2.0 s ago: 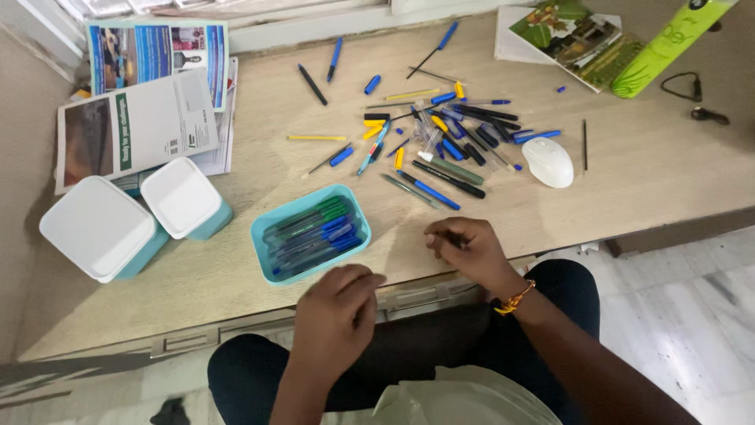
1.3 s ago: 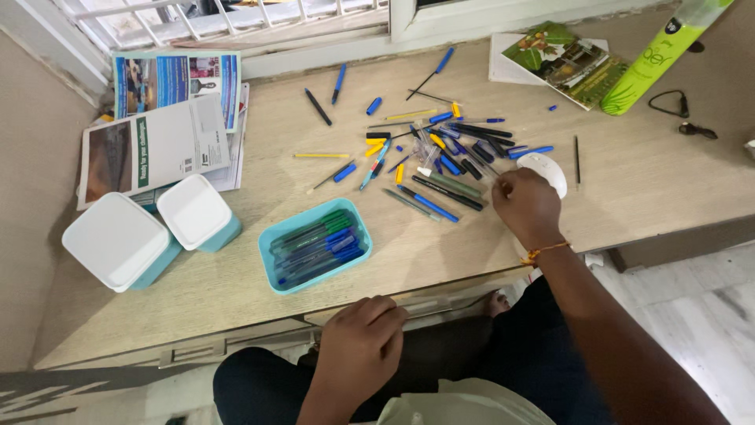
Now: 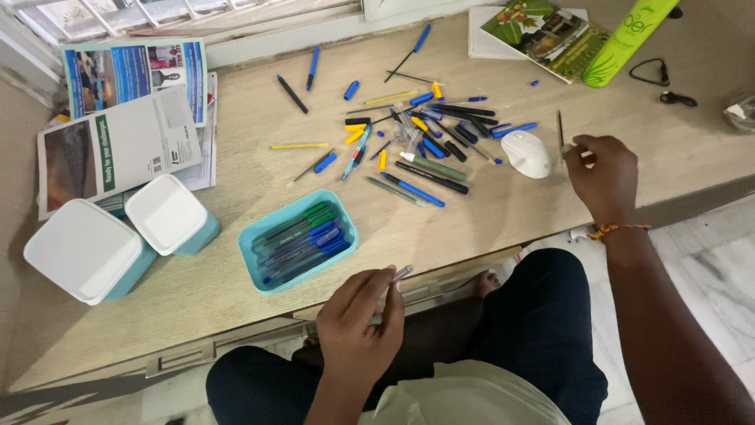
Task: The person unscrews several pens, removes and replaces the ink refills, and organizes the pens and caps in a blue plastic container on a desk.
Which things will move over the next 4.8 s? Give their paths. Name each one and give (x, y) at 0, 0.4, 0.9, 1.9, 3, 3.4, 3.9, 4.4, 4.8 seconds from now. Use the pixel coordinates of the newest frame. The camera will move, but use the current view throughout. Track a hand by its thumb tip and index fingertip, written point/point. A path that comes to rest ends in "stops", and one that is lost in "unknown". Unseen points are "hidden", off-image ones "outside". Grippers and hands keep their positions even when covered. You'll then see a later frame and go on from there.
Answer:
clear pen barrel with blue grip: (389, 287) (389, 288) (339, 286) (323, 281) (354, 289) (374, 292) (382, 293) hidden hidden
thin dark ink refill: (560, 133) (547, 136) (511, 159) (422, 244) (410, 273) (391, 283) (386, 290) hidden hidden
left hand: (398, 285)/(393, 268) (396, 287)/(394, 274) (343, 286)/(350, 267) (327, 294)/(337, 264) (361, 297)/(370, 272) (378, 301)/(389, 272) (384, 307)/(398, 270) (373, 316)/(389, 271) (362, 315)/(376, 271)
right hand: (570, 147)/(575, 143) (565, 155)/(570, 158) (531, 162)/(530, 159) (473, 226)/(466, 220) (434, 272)/(431, 251) (429, 274)/(427, 259) (419, 284)/(414, 270) (464, 180)/(466, 170) (481, 163)/(479, 152)

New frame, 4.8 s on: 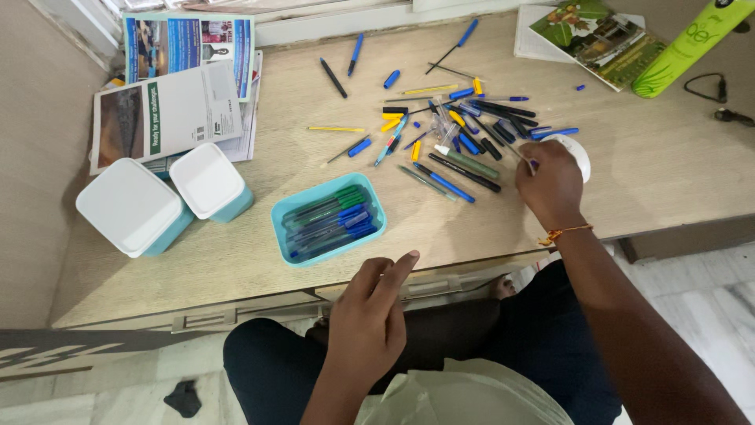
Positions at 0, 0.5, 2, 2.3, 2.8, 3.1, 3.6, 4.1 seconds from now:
small blue pen end plug: hidden hidden (462, 242) (442, 262) (431, 267) stops
left hand: (392, 295)/(412, 253) (394, 294)/(413, 252) (397, 293)/(409, 263) (396, 292)/(408, 263) (400, 299)/(410, 263) (401, 300)/(413, 265) stops
right hand: (522, 162)/(522, 151) (524, 163)/(517, 153) (469, 247)/(465, 237) (453, 268)/(449, 258) (445, 273)/(438, 262) stops

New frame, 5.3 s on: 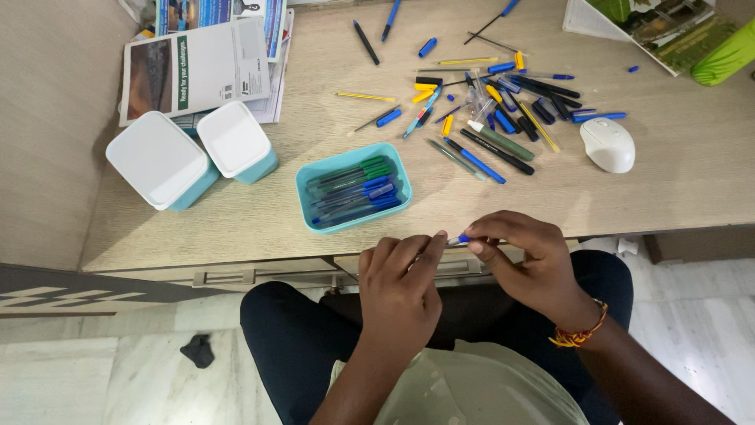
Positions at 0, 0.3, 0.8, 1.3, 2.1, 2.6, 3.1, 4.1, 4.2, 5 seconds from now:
clear pen barrel with blue grip: (419, 251) (420, 252) (423, 253) (425, 253) (409, 247) (400, 259) (399, 264) (396, 237) (396, 235) (413, 240)
small blue pen end plug: (464, 238) (466, 240) (467, 245) hidden hidden (446, 262) (429, 285) hidden hidden hidden
translucent pen cap with blue clip: (544, 112) (544, 112) (544, 112) (544, 112) (544, 112) (544, 112) (544, 112) (463, 186) (461, 196) (444, 222)
left hand: (425, 269)/(443, 235) (424, 268)/(446, 236) (426, 270)/(448, 241) (427, 270)/(449, 250) (448, 252)/(450, 254) (424, 259)/(433, 250) (426, 270)/(427, 251) (382, 261)/(390, 222) (380, 259)/(389, 225) (399, 253)/(401, 235)
right hand: (473, 247)/(469, 233) (475, 245)/(471, 232) (471, 252)/(468, 238) (464, 254)/(471, 253) (469, 250)/(460, 273) (509, 168)/(501, 185) (545, 106)/(541, 102) (475, 184)/(471, 165) (472, 196)/(468, 178) (462, 218)/(454, 206)

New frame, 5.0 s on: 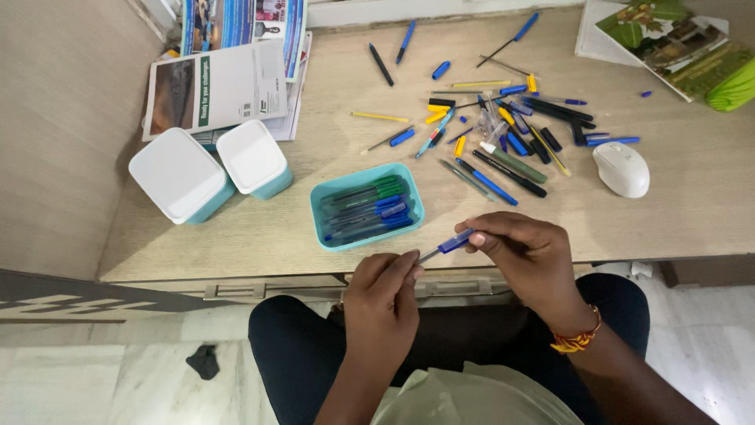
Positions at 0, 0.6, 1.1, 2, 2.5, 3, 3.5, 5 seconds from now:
clear pen barrel with blue grip: (425, 257) (424, 262) (375, 221) (367, 214) (370, 216) (371, 215) (374, 221) (376, 220)
translucent pen cap with blue clip: (457, 241) (455, 251) (403, 205) (390, 203) (395, 206) (397, 204) (397, 213) (398, 216)
left hand: (411, 270)/(413, 252) (396, 286)/(412, 260) (369, 232)/(374, 220) (362, 219)/(362, 218) (370, 221)/(372, 215) (364, 222)/(367, 216) (363, 221)/(369, 219) (382, 220)/(372, 218)
right hand: (474, 237)/(467, 225) (471, 248)/(467, 239) (456, 218)/(453, 205) (462, 218)/(460, 211) stops

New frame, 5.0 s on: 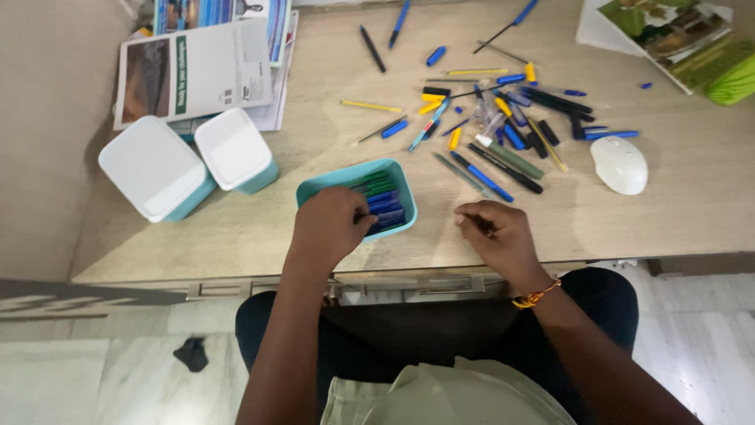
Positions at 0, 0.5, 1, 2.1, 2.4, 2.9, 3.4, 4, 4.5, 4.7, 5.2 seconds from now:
crumpled clear plastic wrapper: (486, 118) (486, 118) (486, 118) (486, 118) (486, 118) (482, 110) (600, 72) (601, 94) stops
thin dark ink refill: (470, 93) (470, 93) (470, 93) (470, 93) (470, 93) (470, 93) (470, 93) hidden hidden hidden (547, 61)
left hand: (373, 222)/(362, 220) (386, 226)/(376, 230) (441, 308)/(435, 305) (442, 320)/(430, 321) (439, 323)/(428, 324) (435, 327)/(426, 329) (432, 324)/(424, 321) (438, 327)/(430, 326) (435, 324)/(428, 326) (435, 326)/(428, 329) (429, 320)/(419, 323)
right hand: (458, 222)/(456, 213) (458, 220)/(455, 211) (539, 153)/(540, 146) (516, 135)/(519, 119) (500, 128)/(505, 118) (474, 125)/(477, 97) (600, 57)/(620, 52) (467, 101)/(460, 93) (471, 104)/(462, 97) (473, 109)/(467, 100) (550, 51)/(553, 50)

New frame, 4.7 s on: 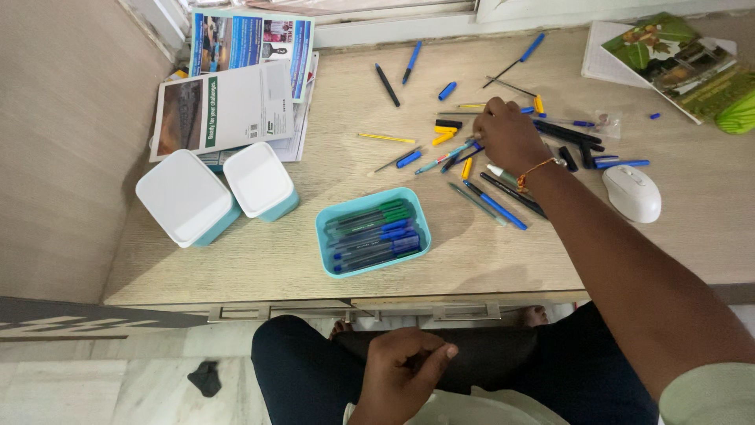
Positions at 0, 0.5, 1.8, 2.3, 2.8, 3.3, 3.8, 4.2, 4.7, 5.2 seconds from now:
thin dark ink refill: hidden (554, 97) (431, 310) (429, 317) (395, 298) (412, 295) (411, 292) (412, 293) (424, 301) (456, 294)
clear pen barrel with blue grip: (497, 140) (497, 140) (498, 138) (502, 117) (502, 236) (507, 258) (497, 260) (495, 262) (494, 270) (482, 284)
left hand: (452, 352)/(445, 356) (447, 346)/(437, 349) (429, 310)/(443, 293) (427, 316)/(441, 301) (394, 307)/(403, 289) (399, 315)/(417, 291) (398, 316)/(413, 290) (397, 318)/(414, 292) (414, 317)/(430, 295) (426, 314)/(434, 293)
right hand: (484, 142)/(478, 133) (556, 89)/(558, 88) (501, 162)/(507, 161) (509, 143)/(518, 141) (532, 239)/(525, 228) (536, 262)/(526, 250) (528, 263)/(519, 252) (524, 265)/(516, 257) (520, 274)/(523, 247) (505, 287)/(509, 246)

